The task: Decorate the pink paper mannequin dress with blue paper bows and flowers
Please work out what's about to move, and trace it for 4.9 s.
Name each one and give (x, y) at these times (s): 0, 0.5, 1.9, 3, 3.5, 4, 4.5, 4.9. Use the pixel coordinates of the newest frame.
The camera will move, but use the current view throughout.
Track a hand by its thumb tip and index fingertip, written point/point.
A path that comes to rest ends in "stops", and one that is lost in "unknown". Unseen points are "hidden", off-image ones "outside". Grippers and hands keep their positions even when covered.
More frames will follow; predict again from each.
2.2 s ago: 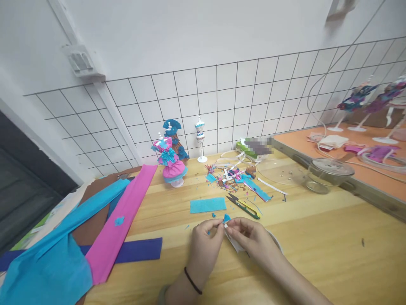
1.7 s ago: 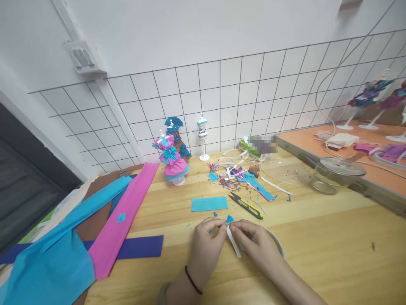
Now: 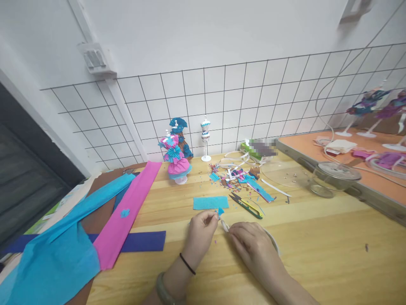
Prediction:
small pleated blue paper flower: (219, 213) (218, 219) (226, 222) (228, 225) (216, 213) stops
roll of white double-sided tape: (263, 244) (263, 244) (263, 244) (263, 244) (263, 244) (263, 244) (270, 244) (294, 255)
yellow and black thread snips: (247, 206) (247, 206) (246, 226) (246, 227) (272, 210) (296, 217) (323, 226) (323, 226)
left hand: (219, 216)/(222, 220) (221, 216)/(220, 222) (226, 221)/(225, 225) (227, 223)/(225, 228) (217, 211)/(214, 218) stops
right hand: (233, 234)/(228, 236) (230, 237)/(225, 241) (241, 227)/(244, 234) (239, 225)/(247, 237) (267, 210)/(263, 206) unknown

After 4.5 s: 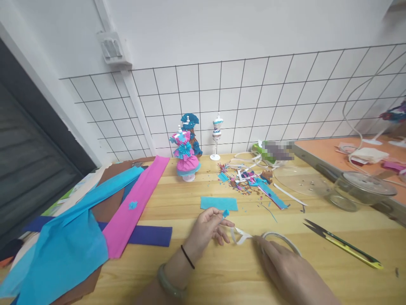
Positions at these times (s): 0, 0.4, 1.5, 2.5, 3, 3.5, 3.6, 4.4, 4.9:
small pleated blue paper flower: (225, 214) (226, 213) (231, 217) (234, 223) (232, 221) (234, 226) (234, 224) (230, 220) (230, 220)
roll of white double-sided tape: (281, 253) (309, 270) (318, 244) stops
left hand: (226, 214)/(221, 217) (226, 214)/(223, 218) (230, 217)/(231, 226) (235, 228)/(235, 227) (226, 226)/(229, 224) (224, 229)/(231, 227) (224, 227)/(230, 225) (225, 224)/(227, 222) (225, 225)/(227, 221)
right hand: (264, 255)/(255, 247) (286, 265)/(282, 271) (229, 221)/(229, 229) (234, 222)/(235, 229) (238, 221)/(232, 216) (236, 226)/(229, 214) (236, 226)/(230, 214) (241, 214)/(234, 207) (237, 223)/(231, 213)

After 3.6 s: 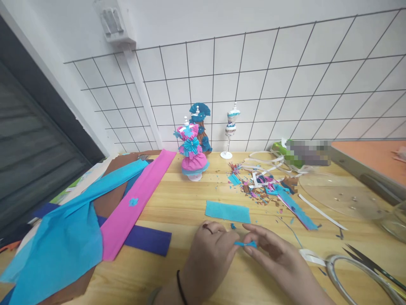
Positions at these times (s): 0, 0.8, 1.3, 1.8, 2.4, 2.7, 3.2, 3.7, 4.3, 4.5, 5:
small pleated blue paper flower: (245, 244) (241, 238) (241, 238) (238, 243) (236, 245) (237, 243) (236, 246) (240, 243) (238, 242) (240, 241) (236, 244)
left hand: (232, 244)/(240, 244) (234, 242)/(237, 241) (234, 243)/(236, 238) (236, 247)/(242, 245) (234, 249)/(243, 247) (233, 248)/(241, 243) (236, 251)/(246, 250) (240, 250)/(241, 234) (241, 237)/(232, 245) (237, 231)/(232, 242) (235, 247)/(242, 249)
right hand: (248, 247)/(241, 229) (256, 235)/(246, 220) (249, 243)/(242, 228) (248, 247)/(240, 236) (247, 244)/(241, 235) (249, 241)/(241, 232) (245, 244)/(244, 242) (250, 240)/(246, 238) (239, 249)/(234, 243) (243, 246)/(236, 247) (245, 250)/(237, 251)

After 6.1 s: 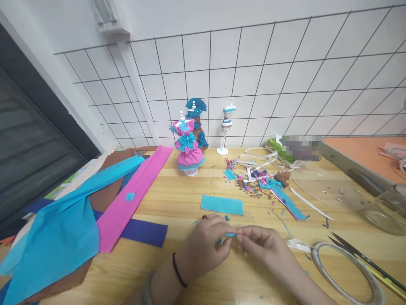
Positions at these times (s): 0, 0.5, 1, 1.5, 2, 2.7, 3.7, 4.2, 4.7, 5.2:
small pleated blue paper flower: (229, 236) (228, 237) (229, 234) (227, 229) (228, 230) (229, 227) (231, 229) (236, 241) (236, 240) (245, 251)
left hand: (228, 241)/(237, 237) (226, 241)/(235, 240) (228, 241)/(233, 220) (223, 234)/(231, 217) (224, 235)/(231, 218) (222, 232)/(228, 213) (224, 231)/(230, 212) (228, 237)/(236, 217) (228, 237)/(234, 214) (238, 251)/(244, 225)
right hand: (235, 236)/(233, 242) (234, 238)/(232, 245) (235, 237)/(229, 238) (241, 232)/(237, 219) (243, 234)/(236, 221) (240, 233)/(238, 217) (244, 226)/(242, 222) (242, 230)/(245, 246) (245, 234)/(241, 242) (242, 236)/(237, 246)

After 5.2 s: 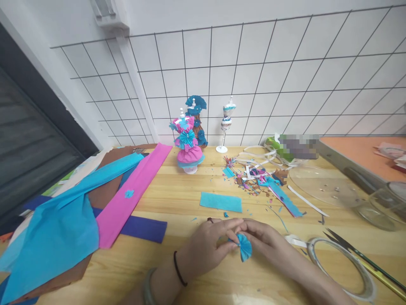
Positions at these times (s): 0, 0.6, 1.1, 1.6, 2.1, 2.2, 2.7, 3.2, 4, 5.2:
small pleated blue paper flower: (243, 246) (233, 226) (235, 227) (238, 227) (236, 233) (235, 232) (235, 228) (235, 232) (234, 230) (231, 230)
left hand: (236, 246)/(242, 221) (225, 229)/(233, 212) (228, 234)/(237, 213) (231, 239)/(238, 212) (230, 233)/(236, 232) (229, 233)/(235, 232) (232, 234)/(231, 234) (229, 234)/(229, 234) (231, 233)/(229, 225) (227, 230)/(227, 210)
right hand: (240, 231)/(236, 242) (241, 223)/(233, 213) (235, 229)/(232, 214) (235, 228)/(233, 212) (233, 235)/(232, 213) (234, 234)/(232, 213) (236, 230)/(236, 208) (234, 233)/(233, 210) (235, 229)/(235, 208) (235, 229)/(232, 212)

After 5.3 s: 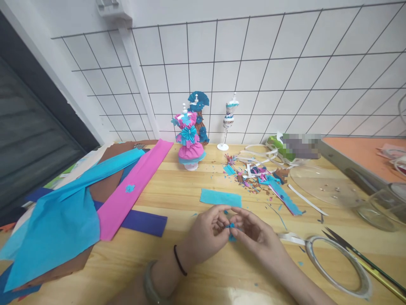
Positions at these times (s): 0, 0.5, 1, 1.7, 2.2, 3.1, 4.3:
small pleated blue paper flower: (232, 230) (237, 227) (237, 226) (235, 220) (231, 222) (234, 231) (230, 221)
left hand: (230, 230)/(232, 210) (232, 228)/(227, 208) (233, 232)/(230, 211) (234, 228)/(229, 210) (233, 227)/(229, 225) (235, 234)/(237, 237) (232, 222)/(228, 223)
right hand: (234, 227)/(231, 211) (243, 218)/(239, 204) (243, 216)/(241, 205) (238, 223)/(237, 205) stops

